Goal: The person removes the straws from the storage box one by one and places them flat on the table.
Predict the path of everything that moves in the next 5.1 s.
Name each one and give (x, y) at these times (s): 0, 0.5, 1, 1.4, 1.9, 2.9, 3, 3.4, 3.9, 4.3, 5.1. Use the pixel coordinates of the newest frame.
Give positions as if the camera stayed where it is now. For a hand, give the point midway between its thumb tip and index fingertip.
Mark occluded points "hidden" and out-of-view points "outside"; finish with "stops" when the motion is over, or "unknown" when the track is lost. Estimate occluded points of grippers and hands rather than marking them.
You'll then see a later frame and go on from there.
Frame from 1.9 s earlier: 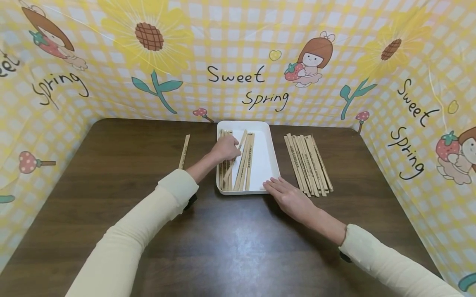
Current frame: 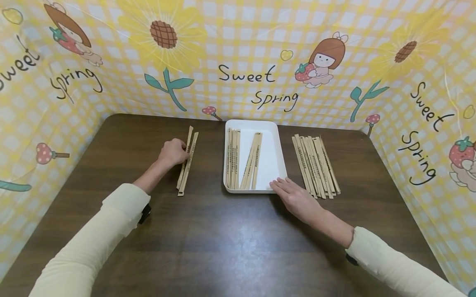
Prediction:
paper-wrapped straw: (248, 163) (248, 163) (248, 163) (248, 163) (248, 163) (250, 161) (250, 161) (249, 159) (238, 152) (220, 147) (185, 156)
left hand: (181, 154) (181, 153) (187, 147) (212, 142) (234, 147) (240, 158) (240, 159) (240, 157) (231, 147) (213, 142) (180, 150)

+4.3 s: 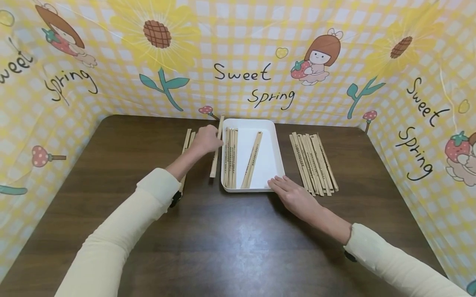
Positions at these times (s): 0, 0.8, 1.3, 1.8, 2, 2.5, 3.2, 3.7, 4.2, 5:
paper-wrapped straw: (217, 147) (182, 156) (178, 160) stops
paper-wrapped straw: (251, 159) (251, 159) (251, 159) (251, 159) (251, 159) (251, 159) (251, 159) (251, 159) (250, 160) (241, 152)
left hand: (210, 142) (177, 150) (173, 150) (174, 150) (179, 144) (209, 137) (238, 146) (243, 157) (242, 161) (231, 150)

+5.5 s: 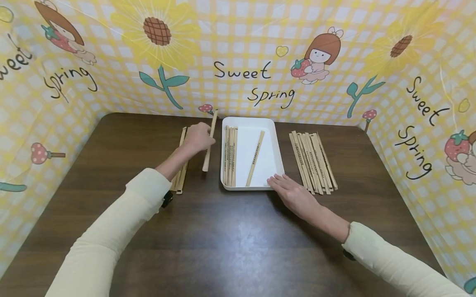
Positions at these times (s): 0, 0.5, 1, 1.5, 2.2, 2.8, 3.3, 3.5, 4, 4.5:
paper-wrapped straw: (210, 141) (183, 148) (177, 155) stops
left hand: (202, 140) (176, 147) (168, 152) (171, 151) (193, 136) (226, 142) (243, 156) (246, 160) stops

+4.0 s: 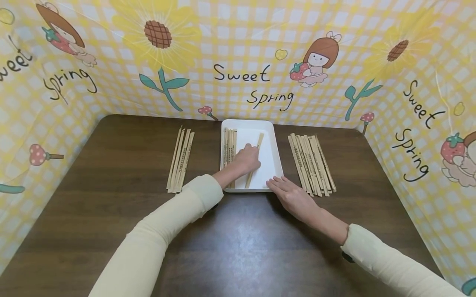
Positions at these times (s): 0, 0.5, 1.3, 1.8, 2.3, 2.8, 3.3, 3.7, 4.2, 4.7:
paper-wrapped straw: (254, 160) (252, 161) (237, 148) (210, 145) (180, 151) (172, 156) stops
left hand: (248, 160) (248, 159) (228, 147) (201, 144) (172, 148) (163, 152) (174, 145) (206, 138) (230, 140) (234, 145)

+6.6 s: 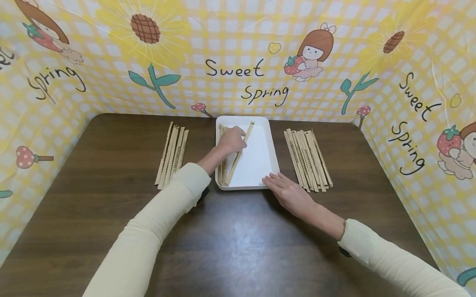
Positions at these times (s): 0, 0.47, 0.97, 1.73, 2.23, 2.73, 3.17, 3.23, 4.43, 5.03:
paper-wrapped straw: (239, 153) (224, 147) (196, 146) (163, 153) (161, 155) (160, 158) stops
left hand: (236, 141) (220, 131) (191, 132) (159, 141) (156, 143) (156, 141) (178, 134) (183, 134) (220, 143) (224, 142)

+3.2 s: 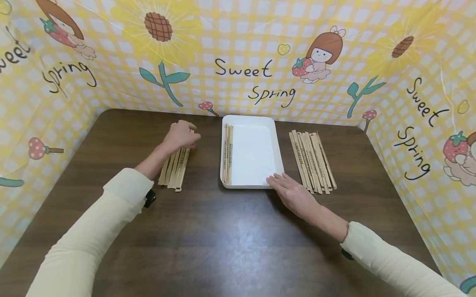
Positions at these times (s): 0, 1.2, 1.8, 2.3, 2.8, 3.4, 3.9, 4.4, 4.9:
paper-wrapped straw: (228, 154) (228, 154) (235, 155) (241, 156) (240, 155) (237, 147) (216, 142) (185, 147) (165, 152)
paper-wrapped straw: (231, 155) (231, 155) (239, 155) (246, 156) stops
left hand: (190, 132) (226, 142) (230, 141) (231, 144) (232, 144) (228, 138) (210, 132) (183, 135) (162, 142)

